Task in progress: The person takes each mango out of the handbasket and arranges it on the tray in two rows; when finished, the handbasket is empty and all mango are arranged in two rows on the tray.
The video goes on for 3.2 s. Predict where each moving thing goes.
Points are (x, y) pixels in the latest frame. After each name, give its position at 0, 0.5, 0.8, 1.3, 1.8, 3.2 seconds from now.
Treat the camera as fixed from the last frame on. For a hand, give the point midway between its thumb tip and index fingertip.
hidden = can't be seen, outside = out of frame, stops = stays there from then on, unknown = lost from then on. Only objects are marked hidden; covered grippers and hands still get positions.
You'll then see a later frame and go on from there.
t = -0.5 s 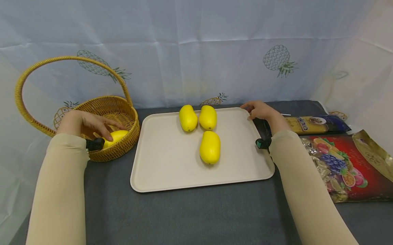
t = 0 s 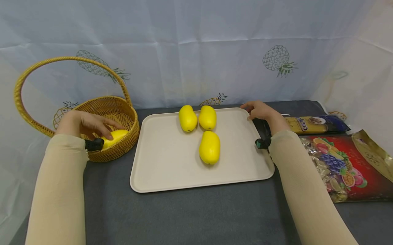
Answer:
yellow mango: (114, 139) (113, 123) (124, 109) (152, 107) (170, 121) hidden
left hand: (115, 133) (113, 114) (122, 100) (149, 98) (168, 112) unknown

